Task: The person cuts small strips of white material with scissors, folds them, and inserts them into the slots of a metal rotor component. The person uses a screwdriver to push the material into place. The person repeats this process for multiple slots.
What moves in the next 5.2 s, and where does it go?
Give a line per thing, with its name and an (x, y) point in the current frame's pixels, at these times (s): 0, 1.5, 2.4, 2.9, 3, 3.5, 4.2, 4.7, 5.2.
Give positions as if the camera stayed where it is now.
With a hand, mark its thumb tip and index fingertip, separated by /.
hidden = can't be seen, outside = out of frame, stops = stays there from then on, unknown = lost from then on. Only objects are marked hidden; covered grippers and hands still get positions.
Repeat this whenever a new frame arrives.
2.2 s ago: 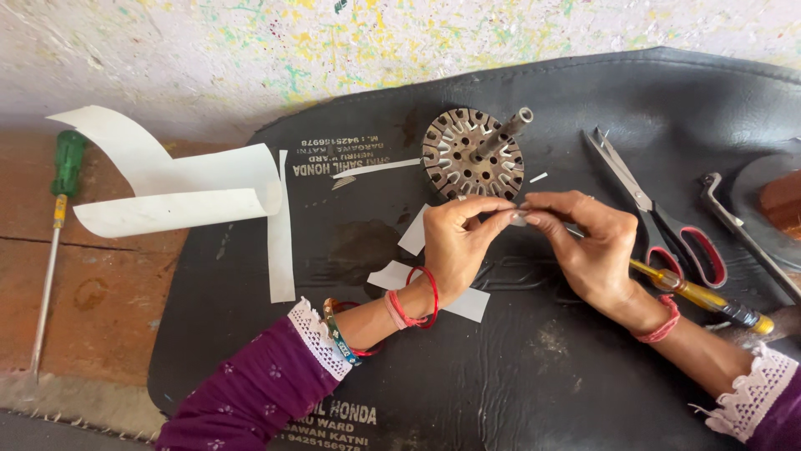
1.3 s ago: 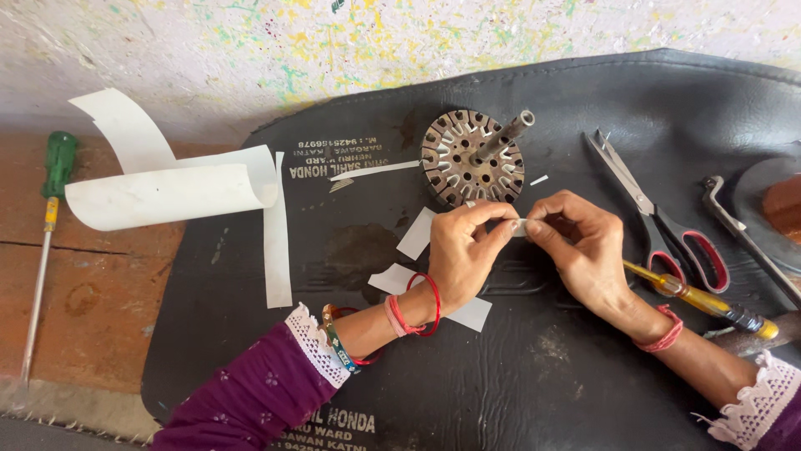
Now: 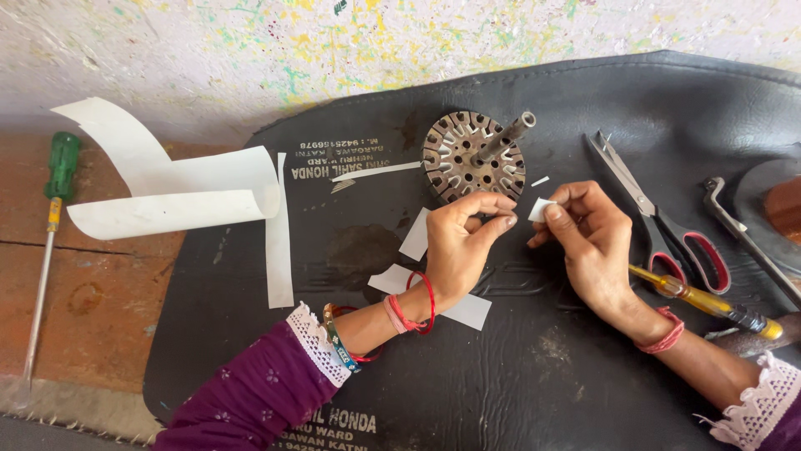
small white paper piece: (541, 210) (517, 218) (527, 216) (528, 218) (528, 217) (528, 219) (525, 219) (526, 220) (529, 214)
left hand: (511, 216)/(513, 201) (510, 217)/(508, 214) (508, 228)/(512, 204) (522, 227)/(522, 219) (520, 227)/(522, 217) (523, 231)/(526, 224) (521, 227)/(521, 221) (520, 231)/(521, 223) (520, 227)/(517, 206)
right hand: (552, 207)/(549, 205) (532, 223)/(530, 201) (538, 223)/(537, 214) (539, 225)/(537, 218) (538, 226)/(537, 217) (539, 228)/(537, 221) (538, 233)/(530, 218) (539, 238)/(534, 223) (544, 220)/(540, 213)

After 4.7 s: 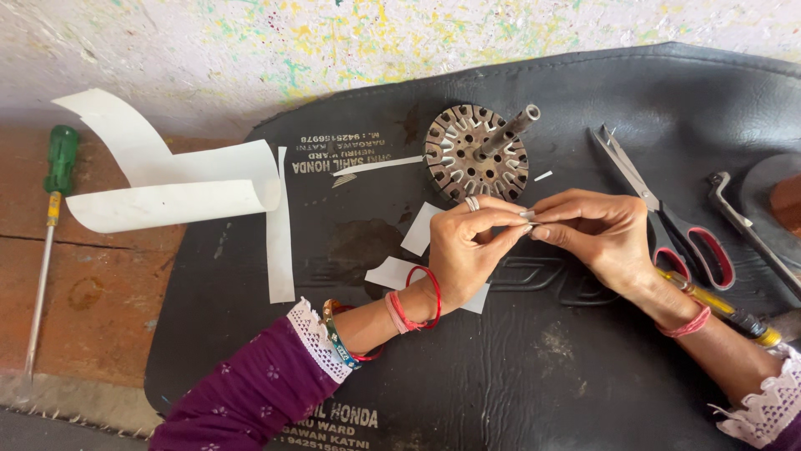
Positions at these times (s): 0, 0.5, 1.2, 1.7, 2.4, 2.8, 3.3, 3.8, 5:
small white paper piece: (528, 215) (531, 209) (530, 203) (529, 205) (557, 174) (545, 104) (568, 124) (552, 134) (554, 142)
slotted metal rotor with shaft: (476, 154) (476, 154) (475, 152) (478, 151) (484, 151) (503, 171) (514, 180) (516, 179) (530, 172)
left hand: (522, 226)/(523, 218) (522, 222)/(519, 201) (445, 146)/(437, 151) (440, 150)/(432, 140) (464, 172)/(453, 109) (496, 133)/(494, 115) (539, 154)/(539, 136) (527, 142)/(535, 129) (534, 141)/(543, 123)
right hand: (541, 233)/(536, 219) (546, 215)/(542, 209) (540, 210)/(540, 205) (538, 213)/(538, 205) (569, 179)/(566, 178) (557, 104)/(557, 109) (577, 127)/(580, 134) (562, 135)/(569, 131) (561, 151)/(569, 143)

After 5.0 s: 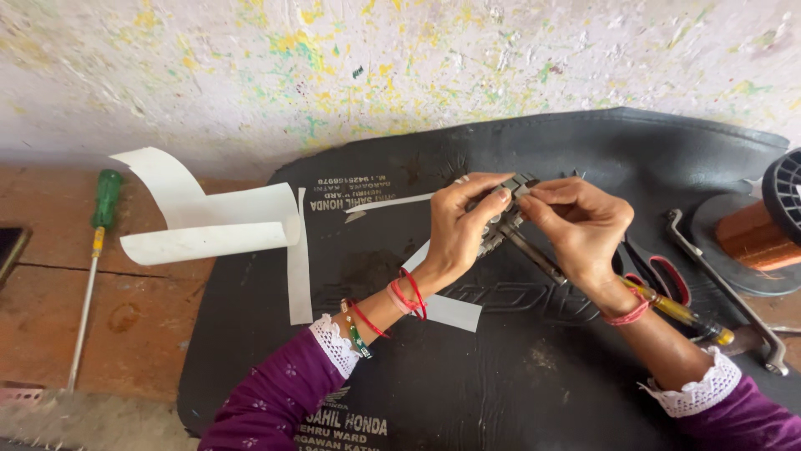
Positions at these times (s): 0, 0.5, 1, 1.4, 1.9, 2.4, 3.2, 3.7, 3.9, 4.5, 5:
small white paper piece: (522, 193) (523, 194) (521, 195) (543, 174) (533, 189) (520, 232) (530, 250) (523, 242) (513, 228) (509, 201) (518, 204)
slotted metal rotor with shaft: (503, 218) (501, 219) (498, 220) (476, 204) (464, 199) stops
scissors with black and red handles: (631, 251) (631, 251) (631, 251) (631, 251) (631, 251) (631, 251) (623, 240) (672, 210) (698, 208) (531, 245) (534, 248)
left hand: (505, 193)/(513, 178) (505, 199)/(512, 182) (506, 199)/(511, 182) (460, 165)/(467, 161) (449, 142)/(436, 125) (514, 236)/(526, 198) (524, 249)/(526, 245) (517, 241)/(522, 236) (505, 228)/(509, 220) (502, 200)/(506, 192) (507, 203)/(512, 196)
right hand: (528, 200)/(534, 194) (529, 201)/(536, 198) (526, 199)/(531, 199) (539, 186)/(551, 179) (527, 203)/(557, 171) (531, 250)/(534, 202) (636, 282)/(663, 267) (675, 237)/(685, 227) (650, 237)/(647, 237) (517, 303)/(533, 279) (509, 305)/(550, 289)

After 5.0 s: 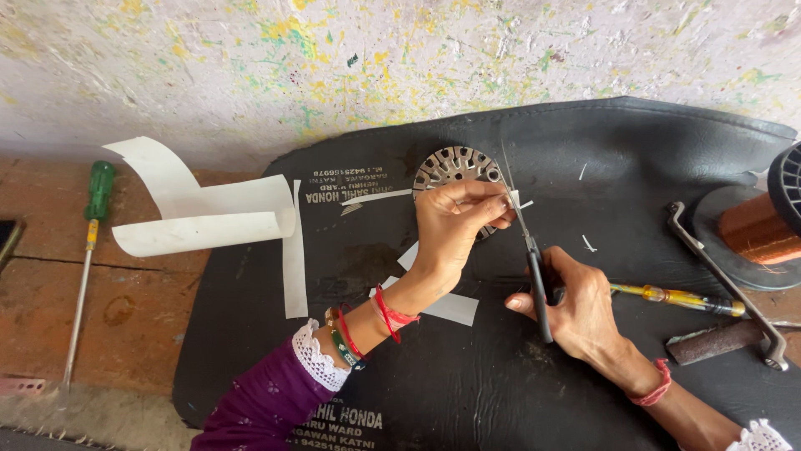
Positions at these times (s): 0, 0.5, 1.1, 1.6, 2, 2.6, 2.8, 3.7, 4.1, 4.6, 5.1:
small white paper piece: (513, 199) (551, 200) (545, 198) (553, 210) (549, 209) (534, 206) (544, 214) (475, 178) (484, 134) (463, 133) (468, 151)
scissors with black and red handles: (529, 244) (559, 244) (557, 242) (560, 242) (558, 242) (598, 203) (602, 190) (569, 230) stops
left hand: (502, 199)/(507, 191) (537, 199)/(543, 193) (536, 196)/(539, 191) (542, 209)/(545, 203) (541, 208)/(544, 205) (524, 207)/(539, 195) (529, 208)/(542, 186) (471, 165)/(469, 126) (456, 143)/(460, 130) (457, 129)/(457, 124) (460, 142)/(461, 139)
right hand: (503, 302)/(546, 285) (521, 303)/(558, 285) (521, 294)/(560, 291) (520, 298)/(558, 283) (521, 296)/(561, 288) (560, 247)/(595, 238) (600, 239)/(637, 208) (487, 193)/(478, 162) (487, 147)/(491, 125) (465, 146)/(468, 120) (473, 165)/(468, 139)

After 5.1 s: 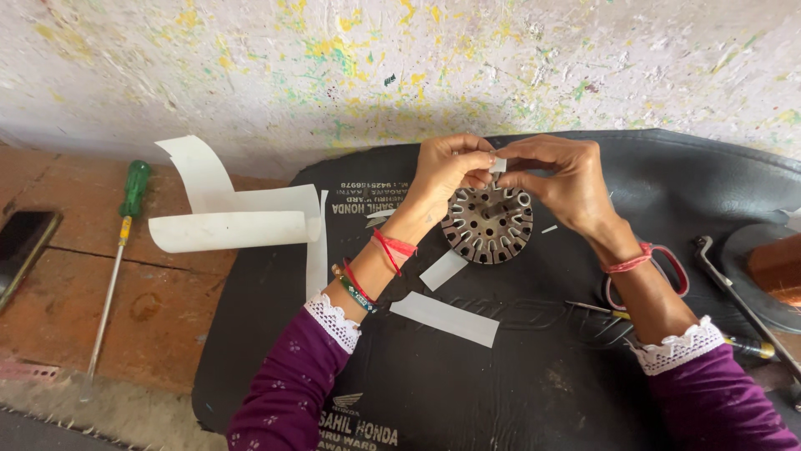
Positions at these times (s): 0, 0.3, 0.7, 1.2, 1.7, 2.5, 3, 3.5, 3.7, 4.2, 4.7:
small white paper piece: (498, 165) (501, 164) (512, 151) (516, 151) (516, 152) (513, 149) (508, 154) (496, 169) (495, 167) (509, 167) (508, 164)
slotted metal rotor with shaft: (487, 219) (487, 219) (487, 219) (487, 219) (487, 219) (487, 219) (487, 219) (484, 210) (489, 209) (498, 203) (501, 203)
left hand: (490, 157)/(491, 154) (491, 156)/(492, 155) (500, 158)/(509, 149) (511, 159)/(511, 151) (513, 162)/(514, 154) (509, 157)/(511, 149) (489, 163)/(490, 136) (467, 164)/(477, 176) (477, 158)/(486, 171) (486, 148)/(483, 179) (493, 152)/(486, 183)
right hand: (503, 179)/(500, 154) (508, 174)/(504, 155) (519, 161)/(521, 149) (522, 161)/(522, 152) (524, 157)/(523, 150) (521, 154)/(520, 149) (517, 160)/(516, 156) (504, 174)/(504, 167) (506, 171)/(505, 166) (515, 170)/(519, 171) (514, 167)/(520, 168)

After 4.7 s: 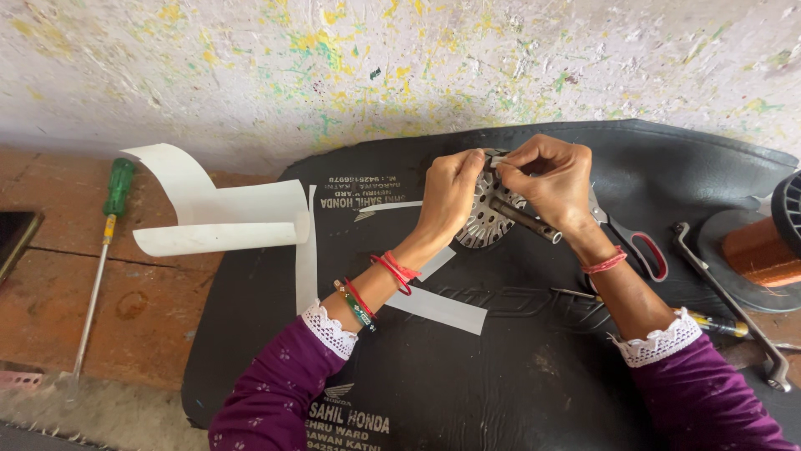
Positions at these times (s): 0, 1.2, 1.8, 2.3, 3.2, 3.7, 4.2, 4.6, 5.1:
left hand: (481, 149)/(475, 181) (489, 160)/(499, 167) (492, 163)/(504, 166) (486, 160)/(496, 165) (493, 164)/(505, 165) (491, 165)/(502, 168) (483, 157)/(492, 162) (482, 158)/(494, 172) (482, 162)/(496, 161)
right hand: (502, 164)/(508, 165) (508, 167)/(514, 171) (512, 172)/(517, 171) (505, 173)/(506, 170) (509, 170)/(512, 172) (509, 176)/(512, 173) stops

